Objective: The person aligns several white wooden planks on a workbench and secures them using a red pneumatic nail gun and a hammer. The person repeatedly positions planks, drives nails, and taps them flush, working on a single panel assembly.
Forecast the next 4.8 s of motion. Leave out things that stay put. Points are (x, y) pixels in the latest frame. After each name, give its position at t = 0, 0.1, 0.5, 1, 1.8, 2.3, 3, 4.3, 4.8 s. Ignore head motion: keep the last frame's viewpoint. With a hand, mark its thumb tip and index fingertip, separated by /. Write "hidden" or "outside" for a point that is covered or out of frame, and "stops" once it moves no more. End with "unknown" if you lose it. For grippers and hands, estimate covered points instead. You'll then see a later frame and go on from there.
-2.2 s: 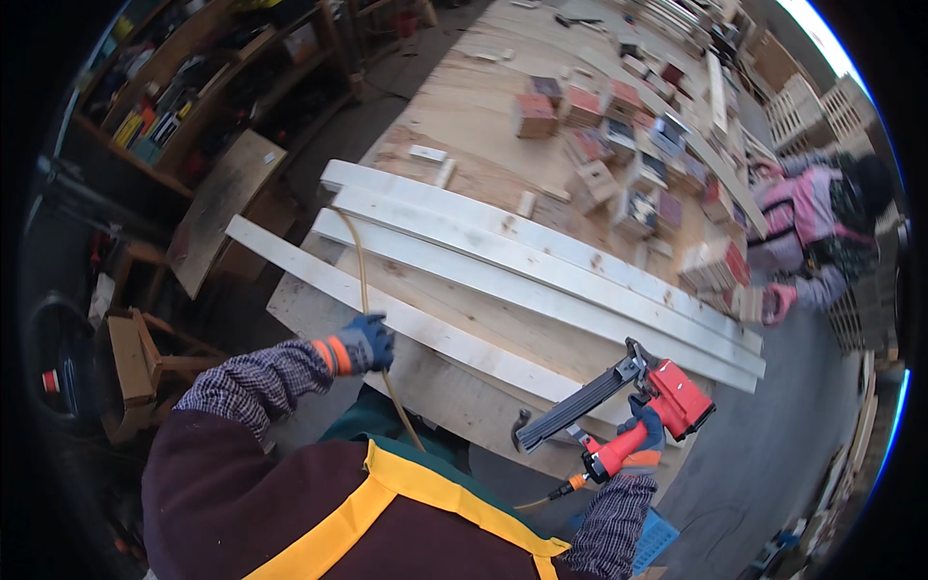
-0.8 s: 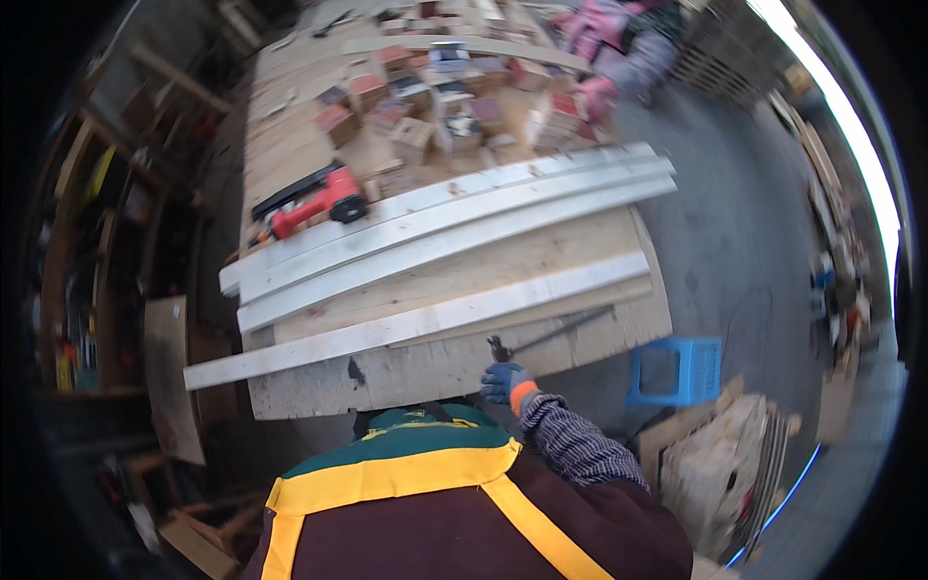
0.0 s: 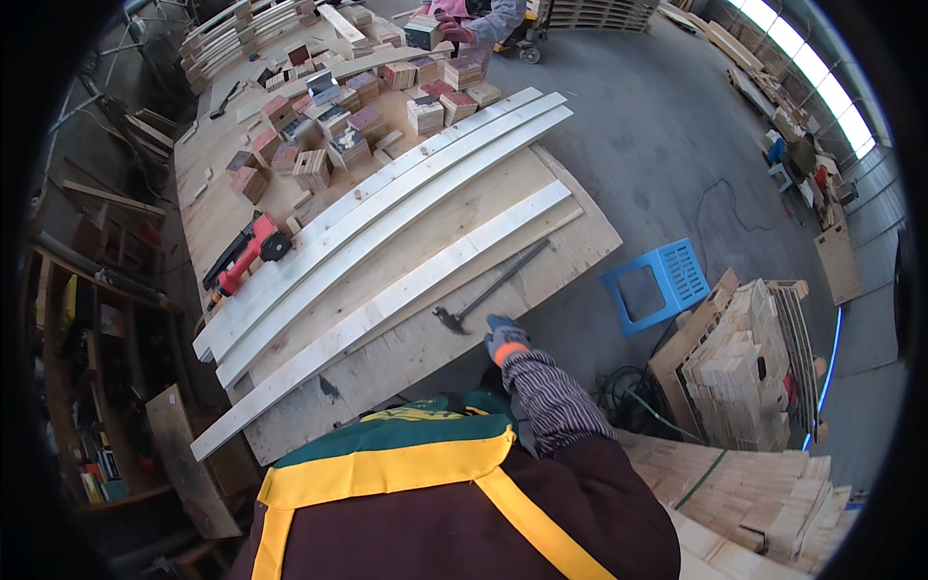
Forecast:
claw hammer: (490, 290) (490, 290) (489, 304) (562, 273) (592, 188) (569, 217) (552, 218) (527, 249) (519, 244)
long white wooden plank: (386, 306) (386, 306) (386, 306) (386, 306) (408, 318) (407, 320) (408, 321) (393, 336) (395, 334)
left hand: (345, 464)/(340, 461) (356, 460)/(351, 457) (401, 458)/(391, 458) (418, 369)/(403, 355) (418, 303)/(406, 307) (416, 304)/(403, 308) (416, 306)/(405, 310) (378, 328)/(365, 330) (380, 329)/(366, 330)
right hand: (489, 337)/(493, 321) (482, 313)/(480, 299) (483, 301)/(474, 295) (568, 289)/(565, 298) (592, 213)/(581, 216) (584, 224)/(574, 226) (564, 233)/(559, 239) (546, 259)/(544, 264) (540, 258)/(535, 260)

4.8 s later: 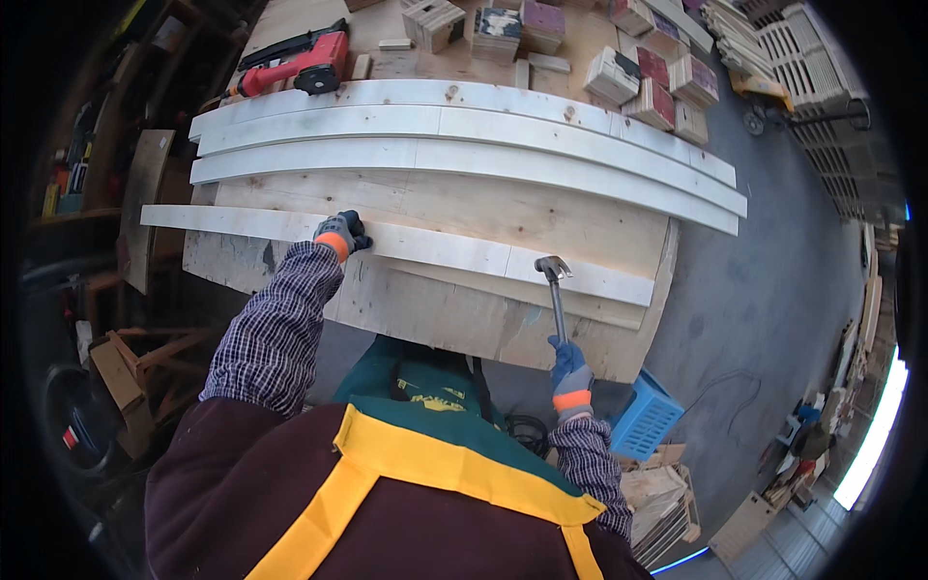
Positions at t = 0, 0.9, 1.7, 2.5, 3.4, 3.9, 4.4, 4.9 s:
claw hammer: (558, 306) (491, 290) (469, 274) (471, 274) (387, 265) (351, 268) (384, 277) (397, 299)
long white wooden plank: (392, 239) (381, 238) (361, 237) (369, 235) (331, 231) stops
left hand: (367, 244)/(355, 232) (378, 244)/(368, 231) (384, 248)/(378, 237) (376, 244)/(371, 229) (280, 241)/(285, 212) (276, 241)/(283, 210) stops
right hand: (557, 343)/(553, 334) (504, 317)/(503, 308) (475, 316)/(473, 305) (480, 314)/(467, 315) (371, 305)/(357, 297) (347, 311)/(348, 298) (391, 307)/(383, 302) (392, 340)/(388, 333)

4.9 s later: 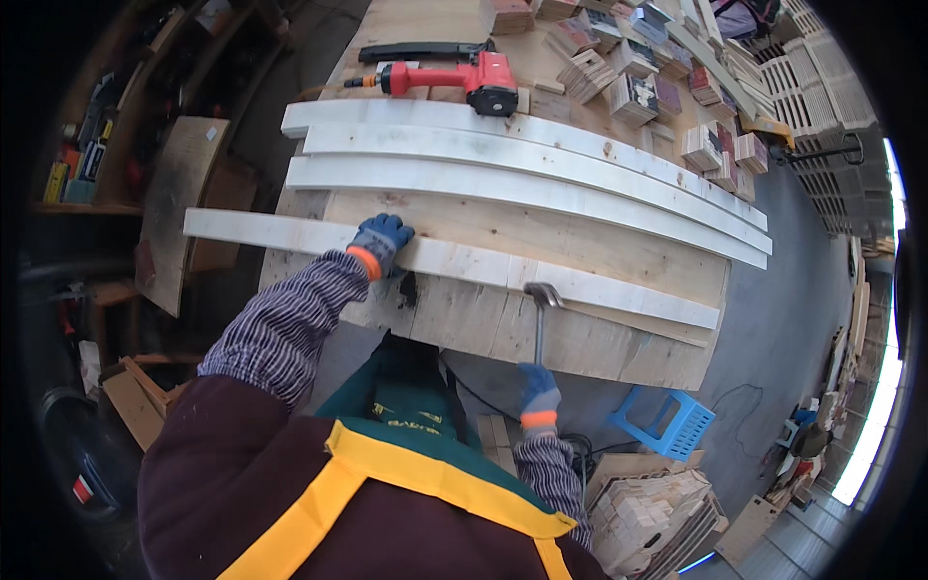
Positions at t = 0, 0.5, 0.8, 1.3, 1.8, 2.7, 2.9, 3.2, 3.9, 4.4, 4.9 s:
claw hammer: (539, 332) (565, 371) (521, 353) (484, 296) (471, 302) (524, 280) (472, 292) (497, 250) (440, 283) (345, 233) (357, 245)
long white wooden plank: (473, 264) (540, 252) (532, 252) (513, 263) (514, 263) (518, 255) (515, 254) (513, 254) (482, 246) (464, 243) (453, 239)
left hand: (399, 271)/(408, 234) (509, 268)/(515, 223) (406, 246)/(410, 195) (392, 266)/(398, 227) (391, 266)/(398, 227) (346, 250)/(350, 212) (348, 251)/(353, 213) (349, 251)/(353, 213) (341, 246)/(341, 196) (304, 238)/(301, 207) (301, 238)/(302, 206)
right hand: (537, 371)/(530, 364) (547, 401)/(530, 394) (512, 386)/(496, 385) (484, 326)/(475, 320) (473, 340)/(464, 335) (491, 325)/(480, 313) (471, 331)/(463, 325) (473, 303)/(457, 295) (443, 324)/(436, 325) (353, 271)/(355, 272) (372, 279)/(372, 283)

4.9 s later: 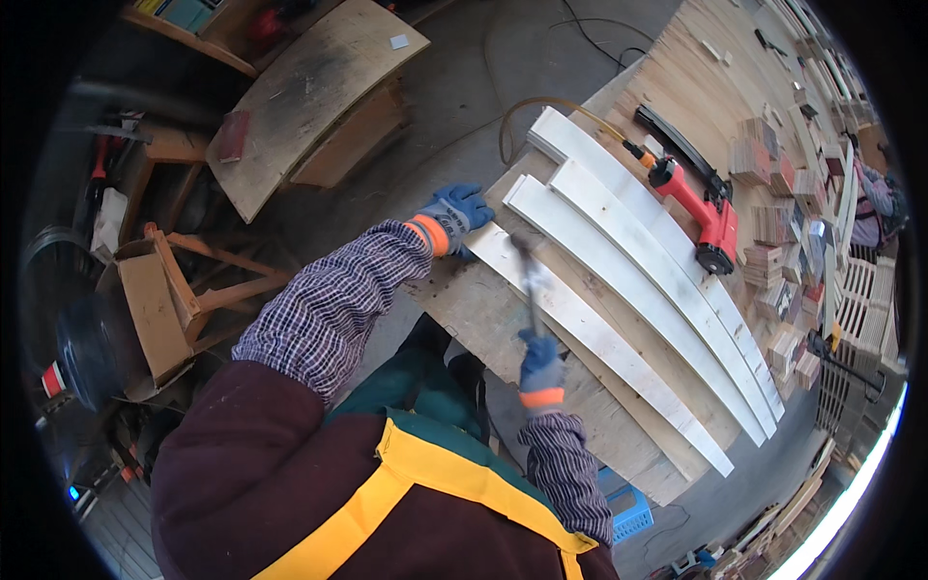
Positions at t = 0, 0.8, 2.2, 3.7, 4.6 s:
claw hammer: (532, 297) (574, 369) (561, 295) (594, 415) (576, 356)
long white wooden plank: (624, 355) (644, 373) (626, 360) (640, 390) (654, 373)
left hand: (468, 246)/(490, 215) (492, 266)/(512, 231) (494, 259)/(497, 236) (457, 288)/(481, 263) (495, 270)/(501, 229)
right hand: (534, 343)/(526, 340) (568, 406)/(556, 401) (545, 342)/(541, 334) (571, 439)/(559, 430) (561, 396)/(544, 390)

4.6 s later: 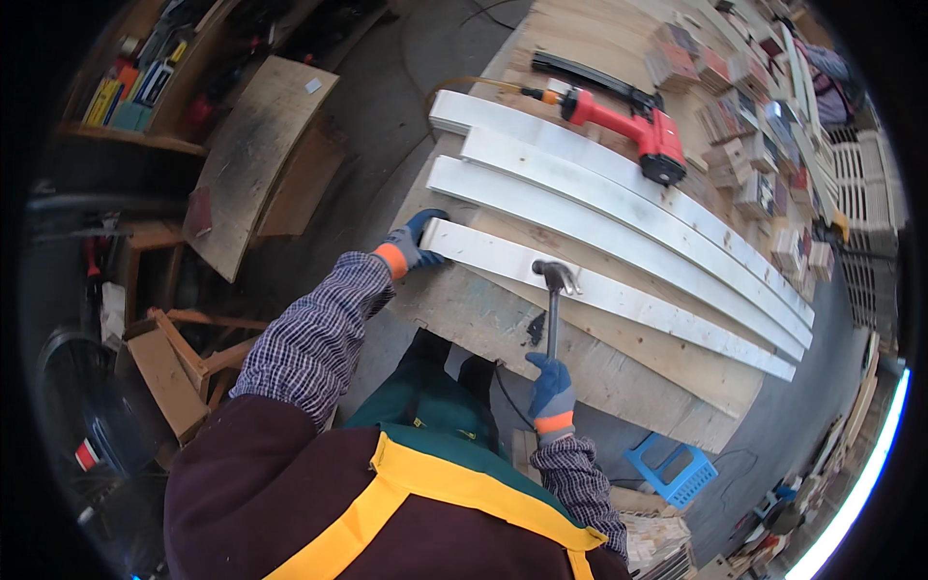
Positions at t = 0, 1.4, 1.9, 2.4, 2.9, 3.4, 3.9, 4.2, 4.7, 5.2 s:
claw hammer: (552, 315) (516, 300) (529, 274) (580, 308) (635, 334) (642, 361) (586, 318) (583, 318) (586, 320) (613, 358)
left hand: (448, 256)/(444, 217) (460, 261)/(462, 215) (460, 263)/(463, 218) (469, 271)/(473, 214) (554, 251)/(557, 236) (547, 247)/(551, 238) (510, 237)/(516, 225) (515, 237)/(525, 223) (510, 227)/(510, 226) (551, 262)/(556, 255)
right hand: (548, 359)/(531, 358) (527, 335)/(526, 333) (527, 314)/(522, 311) (569, 349)/(557, 343) (613, 375)/(608, 367) (618, 390)/(609, 382) (590, 362)/(584, 352) (586, 359)/(579, 360) (581, 359)/(572, 356) (597, 394)/(590, 388)

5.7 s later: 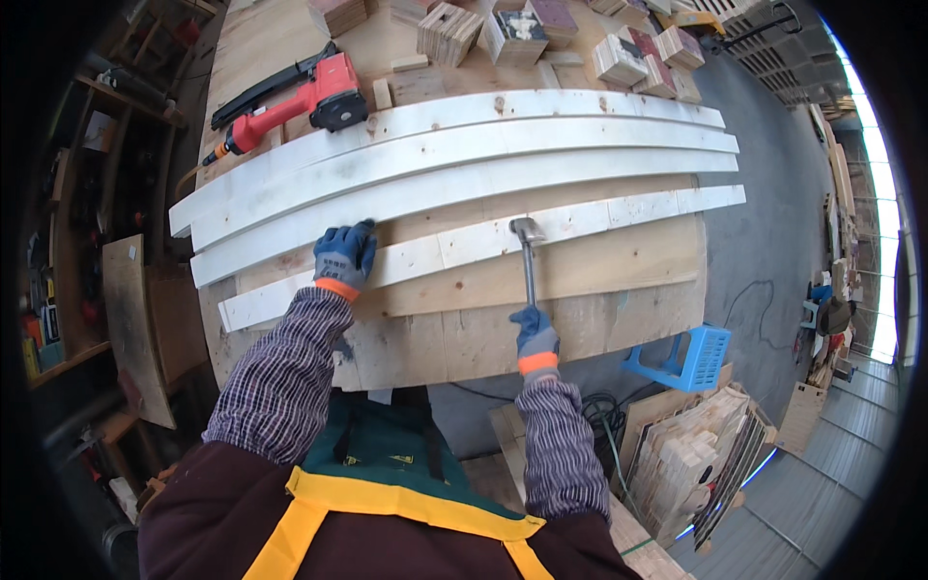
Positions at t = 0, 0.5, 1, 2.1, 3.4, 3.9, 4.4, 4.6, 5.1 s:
claw hammer: (528, 268) (581, 265) (530, 281) (618, 260) (582, 272) (680, 267) (686, 260) (665, 254) (680, 258)
long white wooden plank: (510, 235) (512, 237) (513, 240) (547, 224) (546, 230) (550, 220) (562, 244) stops
left hand: (369, 240)/(369, 225) (372, 244)/(370, 227) (373, 247)/(371, 227) (486, 204)/(483, 181) (494, 206)/(488, 184) (621, 230)/(611, 192) (609, 254)/(603, 217) stops
right hand: (538, 303)/(524, 307) (558, 311)/(535, 312) (533, 321)/(518, 323) (629, 285)/(614, 293) (592, 313)/(585, 316) (679, 298)/(663, 305) (683, 290)/(670, 290) (671, 282)/(663, 282) (681, 291)/(669, 294)

